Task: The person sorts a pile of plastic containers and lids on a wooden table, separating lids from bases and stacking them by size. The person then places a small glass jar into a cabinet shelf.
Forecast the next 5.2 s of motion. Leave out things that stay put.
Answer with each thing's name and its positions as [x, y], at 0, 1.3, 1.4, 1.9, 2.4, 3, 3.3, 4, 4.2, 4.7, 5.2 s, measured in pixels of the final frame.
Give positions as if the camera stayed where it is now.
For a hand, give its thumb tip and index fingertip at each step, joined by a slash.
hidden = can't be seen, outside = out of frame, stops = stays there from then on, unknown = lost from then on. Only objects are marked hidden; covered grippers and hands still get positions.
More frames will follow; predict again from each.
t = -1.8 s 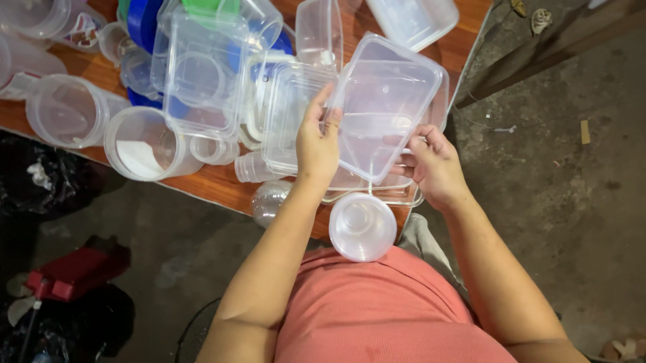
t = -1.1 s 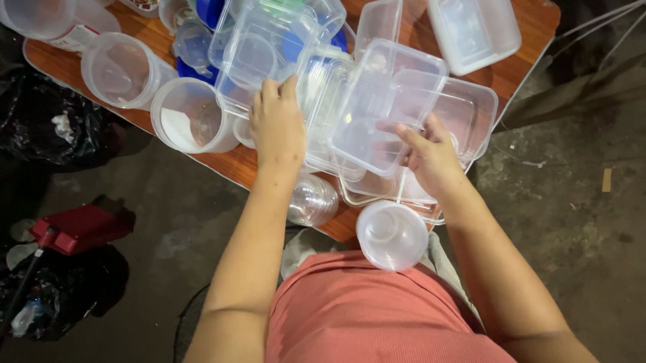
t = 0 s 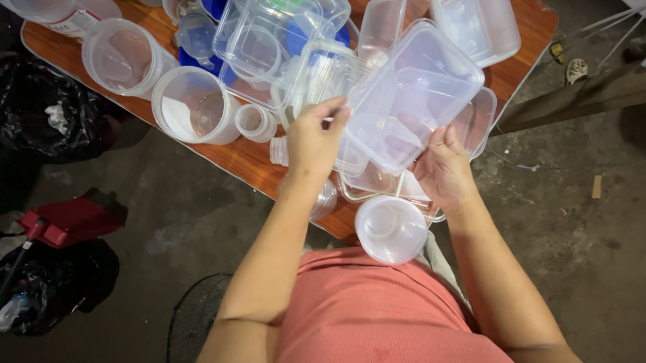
stack of translucent rectangular lids: [414, 96] [392, 110] [392, 107] [384, 101] [381, 101] [372, 99] [376, 102] [377, 100] [379, 99] [390, 97] [417, 93]
clear rectangular plastic lid: hidden hidden [246, 71] [252, 59] [251, 52] [357, 90] [365, 94] [381, 101] [384, 100] hidden hidden
clear rectangular plastic lid: hidden hidden hidden hidden hidden [247, 37] [247, 37] [247, 37] [247, 37] [244, 40] [298, 68]
left hand: [350, 111]/[343, 94] [334, 128]/[329, 118] [327, 123]/[321, 115] [240, 73]/[222, 59] [241, 75]/[231, 62] [311, 102]/[313, 84] [328, 107]/[325, 90] [333, 113]/[330, 98] [340, 114]/[333, 94] [302, 89]/[276, 76] [314, 82]/[316, 65]
right hand: [440, 125]/[428, 104] [403, 130]/[399, 110] [402, 125]/[405, 108] [406, 115]/[399, 99] [407, 110]/[395, 97] [401, 109]/[393, 89] [416, 107]/[393, 92] [419, 103]/[399, 93] [426, 101]/[401, 91] [409, 116]/[410, 96] [443, 108]/[435, 88]

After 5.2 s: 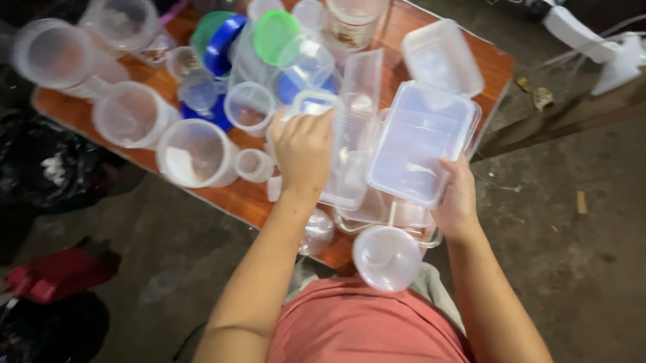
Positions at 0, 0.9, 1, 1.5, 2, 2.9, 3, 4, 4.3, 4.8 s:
stack of translucent rectangular lids: [423, 144] [518, 128] [517, 126] [468, 143] [428, 155] [401, 156] [400, 156] [413, 163] [419, 160] [431, 155]
clear rectangular plastic lid: [318, 113] [455, 56] [470, 58] [466, 85] stops
clear rectangular plastic lid: hidden [328, 136] [328, 136] [349, 152] [340, 150] [403, 156] [402, 156] [414, 164] [409, 160] hidden
left hand: [331, 126]/[334, 111] [429, 107]/[440, 100] [436, 110]/[451, 94] [326, 149]/[308, 138] [308, 144]/[305, 139] [359, 151]/[357, 140] [360, 151]/[358, 139] [374, 164]/[366, 149] [369, 161]/[360, 145] [364, 154]/[349, 132]
right hand: [446, 161]/[440, 141] [547, 143]/[535, 123] [547, 141]/[533, 120] [499, 150]/[482, 131] [460, 163]/[448, 141] [450, 162]/[424, 152] [447, 160]/[421, 154] [468, 158]/[425, 149] [462, 160]/[430, 149] [467, 155]/[449, 138]

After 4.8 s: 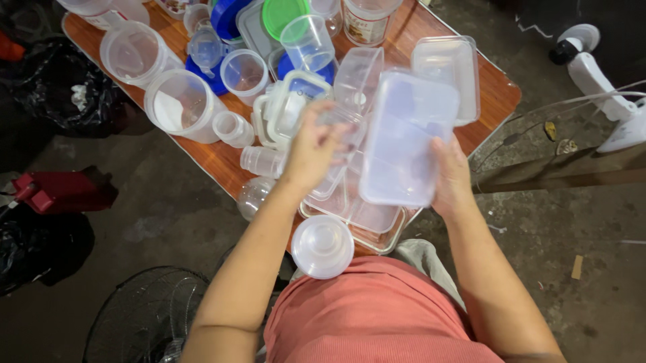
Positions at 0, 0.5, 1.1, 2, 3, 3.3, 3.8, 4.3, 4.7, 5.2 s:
stack of translucent rectangular lids: [408, 139] [405, 140] [406, 147] [425, 139] [404, 135] [425, 136] [425, 132] [417, 129] [416, 128] [387, 131]
clear rectangular plastic lid: hidden [326, 140] [335, 139] [339, 118] [400, 135] hidden hidden hidden hidden hidden
clear rectangular plastic lid: hidden hidden hidden [335, 148] [335, 148] [334, 144] [329, 136] [355, 91] [344, 89] [392, 131]
left hand: [341, 128]/[331, 105] [376, 149]/[378, 121] [343, 141]/[336, 125] [302, 152]/[302, 146] [306, 141]/[302, 130] [296, 144]/[291, 134] [289, 131]/[289, 123] [321, 119]/[323, 112] [319, 112]/[319, 97] [399, 177]/[404, 153]
right hand: [439, 141]/[428, 125] [436, 134]/[419, 120] [441, 137]/[428, 133] [463, 132]/[441, 122] [439, 127]/[422, 126] [460, 130]/[441, 127] [465, 126]/[442, 119] [457, 121]/[433, 113] [455, 122]/[436, 117] [429, 134]/[409, 128]

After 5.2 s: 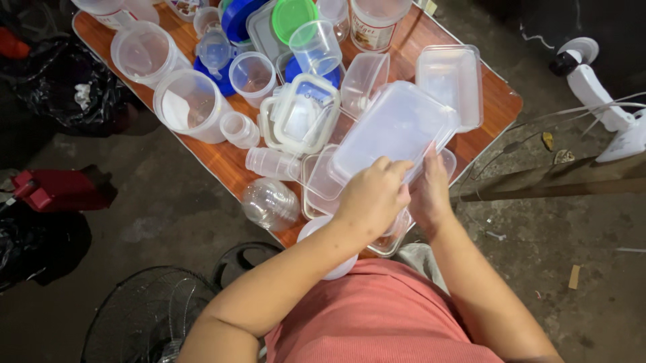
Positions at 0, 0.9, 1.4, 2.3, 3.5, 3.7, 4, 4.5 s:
stack of translucent rectangular lids: [393, 138] [427, 146] [433, 147] [421, 147] [419, 142] [436, 124] [463, 106] [482, 72]
clear rectangular plastic lid: [338, 153] [336, 151] [335, 151] [371, 102] [403, 139] hidden hidden hidden
left hand: [404, 185]/[409, 161] [312, 155]/[296, 140] [307, 154]/[304, 143] [326, 131]/[325, 118] [374, 125]/[371, 109] [388, 112]/[388, 97] [419, 94]/[415, 71] [423, 69]/[421, 60]
right hand: [434, 144]/[414, 137] [448, 146]/[449, 136] [455, 148]/[454, 135] [453, 149]/[430, 137] [456, 144]/[441, 127] [479, 133]/[453, 109] [495, 111]/[473, 95] [517, 79]/[492, 73]

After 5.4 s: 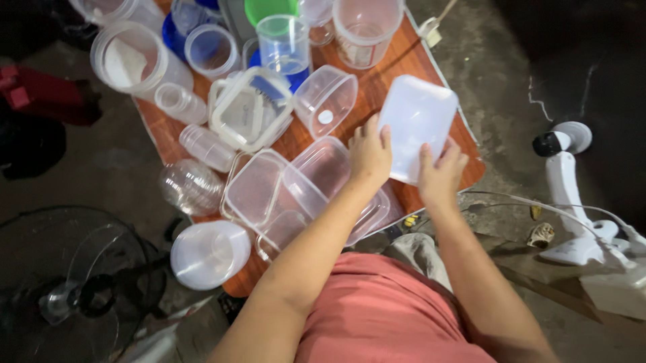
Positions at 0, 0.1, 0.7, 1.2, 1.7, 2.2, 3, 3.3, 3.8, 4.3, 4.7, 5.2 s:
stack of translucent rectangular lids: [416, 129] [418, 131] [406, 141] stops
translucent rectangular tub: [278, 200] [278, 200] [262, 218] [322, 203] [334, 199] [338, 197] [334, 204] [335, 195] stops
clear rectangular container base: [338, 187] [338, 187] [344, 198] [339, 195] [345, 191] [349, 191] [346, 194] hidden hidden hidden hidden hidden
small square glass dish: [286, 238] [286, 238] [286, 238] [286, 238] [286, 238] [286, 238] [286, 238] [278, 264] [319, 236] [324, 205] [341, 190] [341, 190]
white-rimmed rectangular snap lid: [253, 109] [253, 109] [253, 109] [253, 109] [253, 109] [253, 109] [253, 109] [253, 109] [253, 109] [253, 109] [263, 118] [264, 120]
left hand: [388, 130]/[376, 116] [390, 132]/[376, 118] [292, 237]/[289, 223] [294, 219]/[288, 195] [284, 178]/[286, 170] [289, 170]/[289, 166] [284, 191]/[284, 180] [285, 222]/[286, 215] [286, 209]/[289, 187] [285, 184]/[268, 168] [245, 123]/[232, 98] [254, 119]/[249, 116]
right hand: [425, 149]/[447, 139] [428, 151]/[449, 141] [322, 209]/[327, 195] [373, 204]/[376, 198] [383, 205]/[383, 203] [385, 208]/[385, 211] [380, 216]/[390, 219] [334, 240]/[349, 236] [329, 226]/[342, 214] [351, 205]/[358, 191] [281, 177]/[285, 164] [280, 160]/[284, 142]

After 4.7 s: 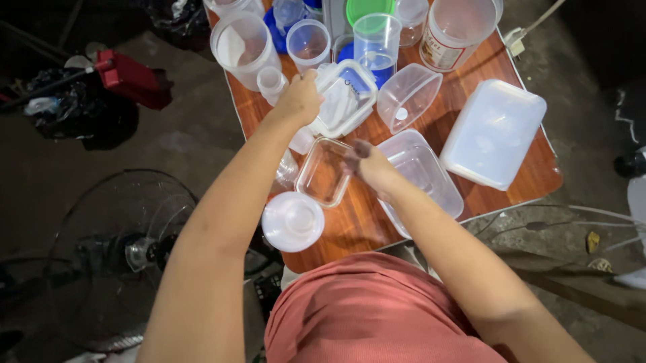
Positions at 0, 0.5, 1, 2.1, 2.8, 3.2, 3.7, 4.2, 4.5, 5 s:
white-rimmed square snap lid: [328, 101] [328, 101] [328, 101] [328, 101] [314, 99] [319, 97] [321, 99] [320, 104] [322, 65] [404, 124]
left hand: [323, 99]/[314, 74] [331, 98]/[323, 95] [311, 88]/[316, 81] [284, 177]/[269, 150] [286, 103]/[277, 81] [298, 116]/[279, 74] [293, 114]/[278, 74] [280, 105]/[275, 76] [275, 103]/[275, 77] [275, 100]/[269, 73]
right hand: [348, 156]/[351, 145] [347, 141]/[352, 124] [337, 131]/[337, 113] [324, 142]/[321, 134] [325, 122]/[321, 115] [326, 97]/[338, 77] [330, 93]/[346, 76] [336, 101]/[338, 87] [352, 65]/[353, 54] [431, 124]/[436, 118]

